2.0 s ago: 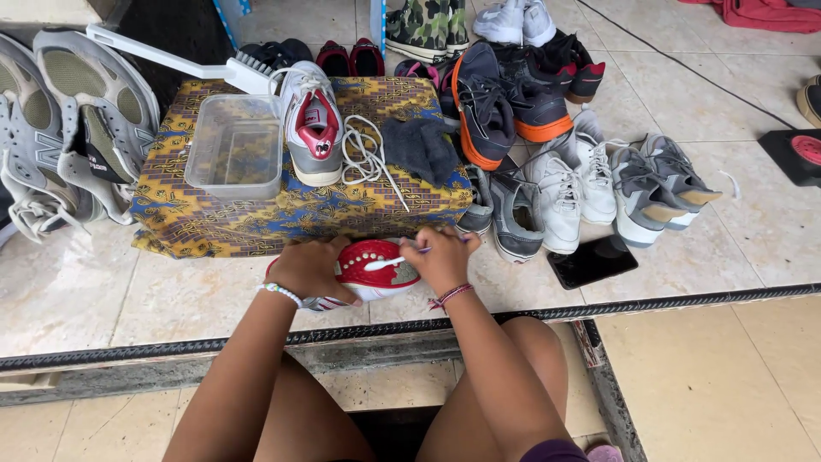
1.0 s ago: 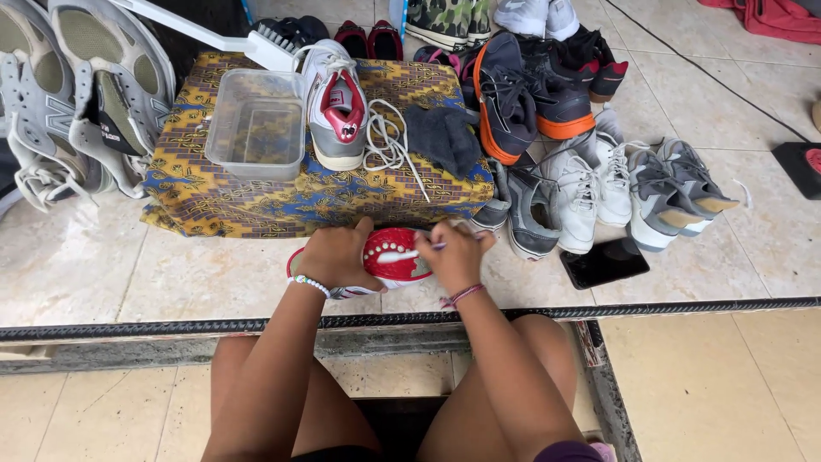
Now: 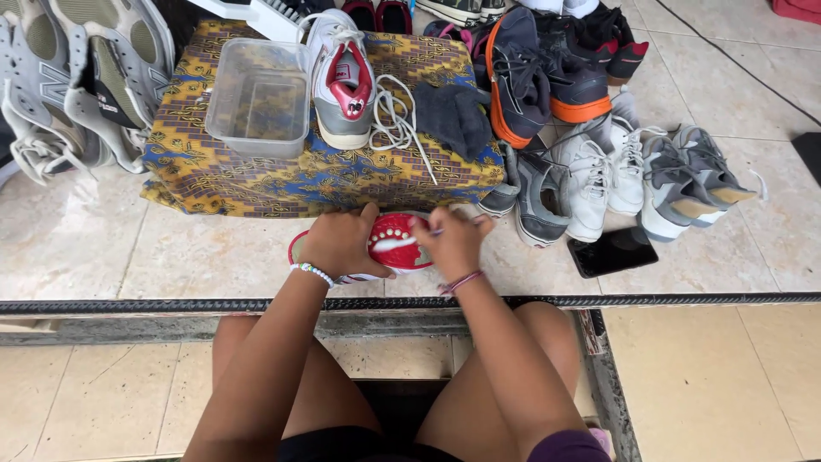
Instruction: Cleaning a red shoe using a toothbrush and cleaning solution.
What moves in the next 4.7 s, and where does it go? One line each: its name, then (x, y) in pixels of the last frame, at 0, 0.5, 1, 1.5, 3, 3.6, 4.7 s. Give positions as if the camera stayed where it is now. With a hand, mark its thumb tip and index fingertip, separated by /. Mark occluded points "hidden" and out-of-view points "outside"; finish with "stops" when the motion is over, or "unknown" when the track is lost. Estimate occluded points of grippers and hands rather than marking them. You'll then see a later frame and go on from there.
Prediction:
white and purple toothbrush: (416, 239) (429, 231) (436, 234) (431, 239) (438, 237) (424, 248) (425, 238)
right hand: (410, 223)/(432, 232) (424, 214)/(444, 227) (427, 217)/(449, 229) (423, 224)/(445, 234) (433, 222)/(449, 237) (412, 230)/(434, 240) (421, 221)/(444, 231)

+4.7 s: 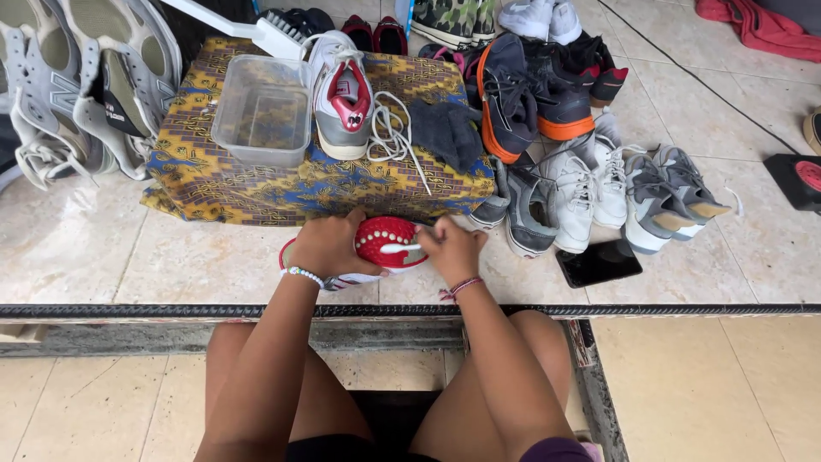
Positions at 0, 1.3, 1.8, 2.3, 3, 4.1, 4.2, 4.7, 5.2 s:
left hand: (384, 275)/(361, 224) (386, 275)/(362, 225) (385, 273)/(361, 222) (386, 273)/(362, 222) (386, 275)/(362, 225) (384, 274)/(362, 223) (383, 272)/(361, 222) (382, 272)/(362, 221) (374, 223)/(367, 227)
right hand: (417, 230)/(439, 240) (404, 243)/(421, 252) (408, 236)/(425, 246) (414, 232)/(430, 244) (404, 243)/(423, 252) (403, 241)/(421, 252) (412, 231)/(432, 244) (427, 226)/(441, 241) (405, 233)/(426, 244)

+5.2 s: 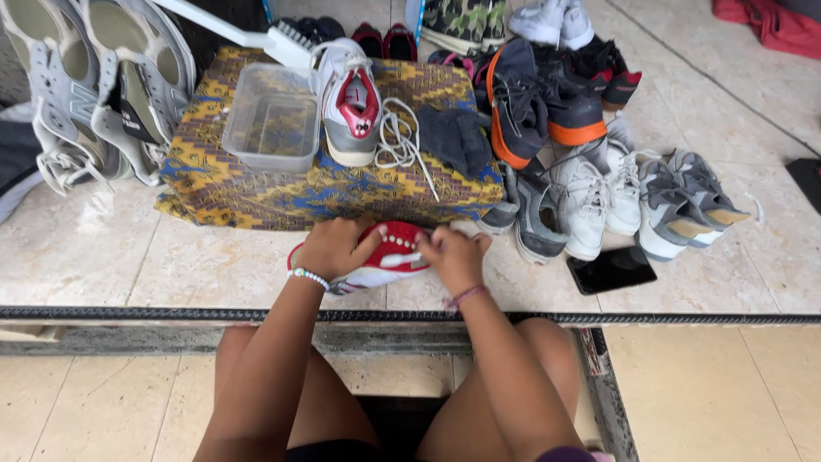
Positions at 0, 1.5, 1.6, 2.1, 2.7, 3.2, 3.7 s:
white sneaker with red sole: (367, 257) (372, 242) (368, 240) (364, 240) (376, 243) (384, 255) (384, 257)
white and purple toothbrush: (422, 255) (343, 145) (328, 134) (294, 131) (388, 250) (375, 264) (341, 292)
left hand: (381, 229)/(374, 233) (339, 245)/(329, 219) (336, 240)/(329, 218) (320, 229)/(333, 215) (318, 244)/(340, 227) (338, 234)/(341, 241) (335, 225)/(337, 244)
right hand: (412, 239)/(433, 249) (363, 161)/(358, 155) (343, 143)/(339, 144) (320, 144)/(306, 137) (405, 266)/(393, 248) (382, 292)/(376, 263) (356, 320)/(337, 282)

